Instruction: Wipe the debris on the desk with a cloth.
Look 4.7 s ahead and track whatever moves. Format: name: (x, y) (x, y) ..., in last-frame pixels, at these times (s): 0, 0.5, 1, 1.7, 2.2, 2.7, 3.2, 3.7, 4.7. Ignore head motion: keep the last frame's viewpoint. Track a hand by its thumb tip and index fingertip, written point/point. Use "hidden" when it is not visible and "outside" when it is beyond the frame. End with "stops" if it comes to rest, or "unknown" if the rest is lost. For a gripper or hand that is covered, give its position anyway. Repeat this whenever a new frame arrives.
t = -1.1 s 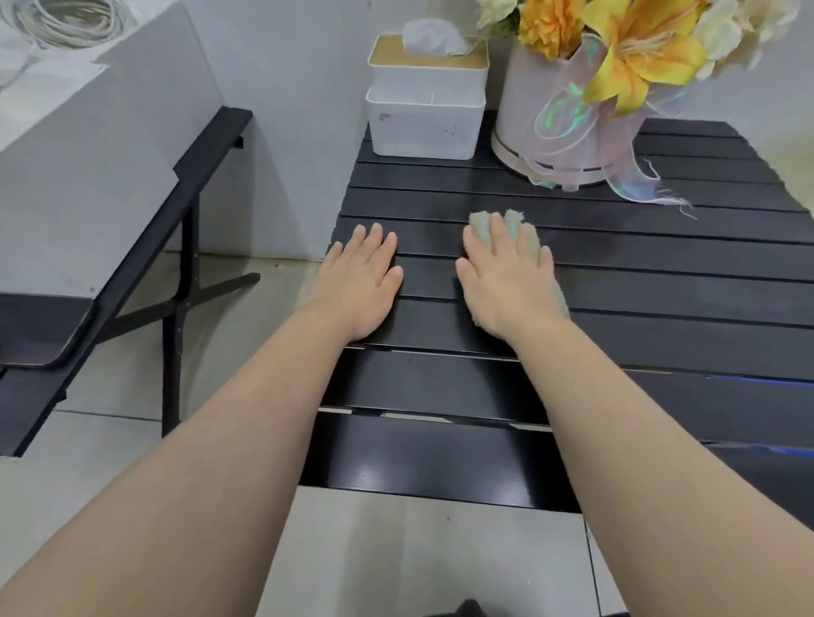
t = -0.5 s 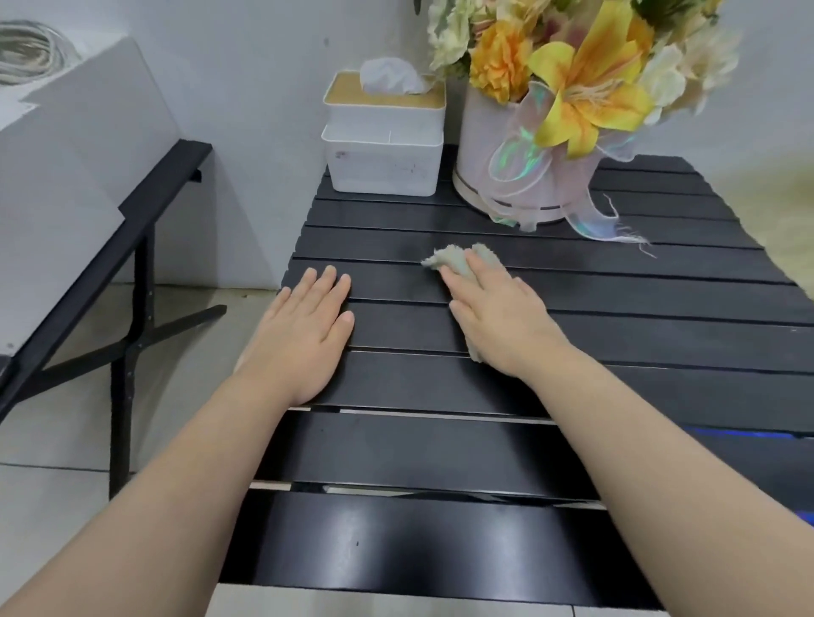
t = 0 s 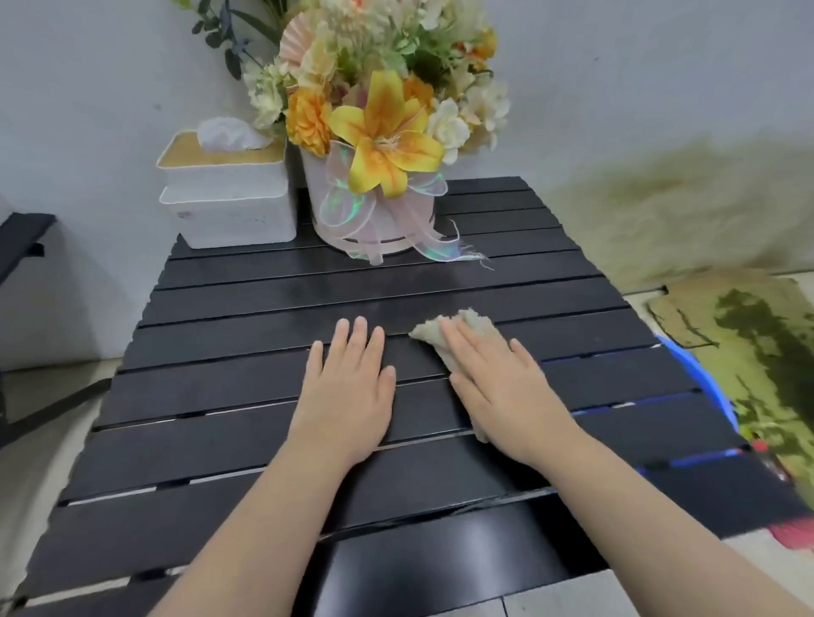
gray-green cloth: (468, 352) (538, 372) (663, 347) (772, 355) (774, 327) (771, 319) (749, 360) (721, 351) (744, 343)
left hand: (388, 363)/(378, 318) (382, 364)/(375, 319) (572, 373)/(553, 328) stops
right hand: (453, 370)/(439, 316) (499, 395)/(474, 355) (616, 351)/(605, 314) (664, 329)/(656, 319) (668, 319)/(646, 315) (671, 329)/(646, 328) (659, 328)/(666, 338) (649, 337)/(661, 320) (665, 326)/(643, 323)

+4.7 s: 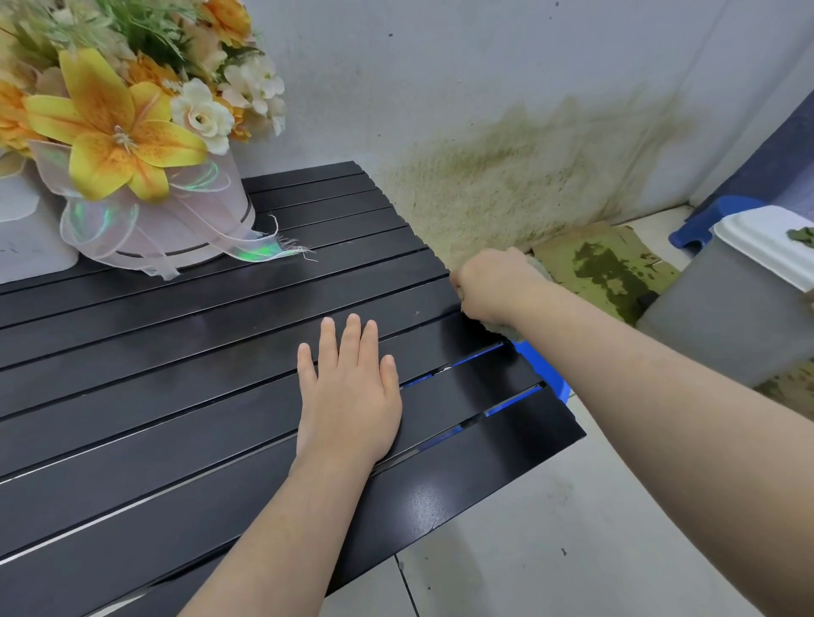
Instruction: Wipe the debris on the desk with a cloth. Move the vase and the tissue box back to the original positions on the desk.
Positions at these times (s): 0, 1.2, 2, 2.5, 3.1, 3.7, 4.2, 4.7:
gray-green cloth: (521, 295) (565, 332) (463, 379) (479, 371) stops
pink vase of flowers: (146, 178) (146, 178) (146, 178) (144, 186) (294, 157) (302, 145) stops
white tissue box with wooden lid: (25, 223) (25, 223) (25, 223) (25, 223) (25, 223) (25, 223) (36, 228) (123, 244)
left hand: (381, 353)/(366, 311) (370, 361)/(369, 335) (316, 390)/(320, 357) (34, 152)/(2, 152) (226, 132)/(256, 149) (20, 252)/(57, 252) outside outside
right hand: (472, 290)/(459, 291) (533, 269)/(527, 276) (437, 363)/(439, 323) (172, 167)/(198, 147) (336, 120)/(333, 142) (190, 253)/(192, 236) outside/(3, 161) (44, 137)/(53, 144)

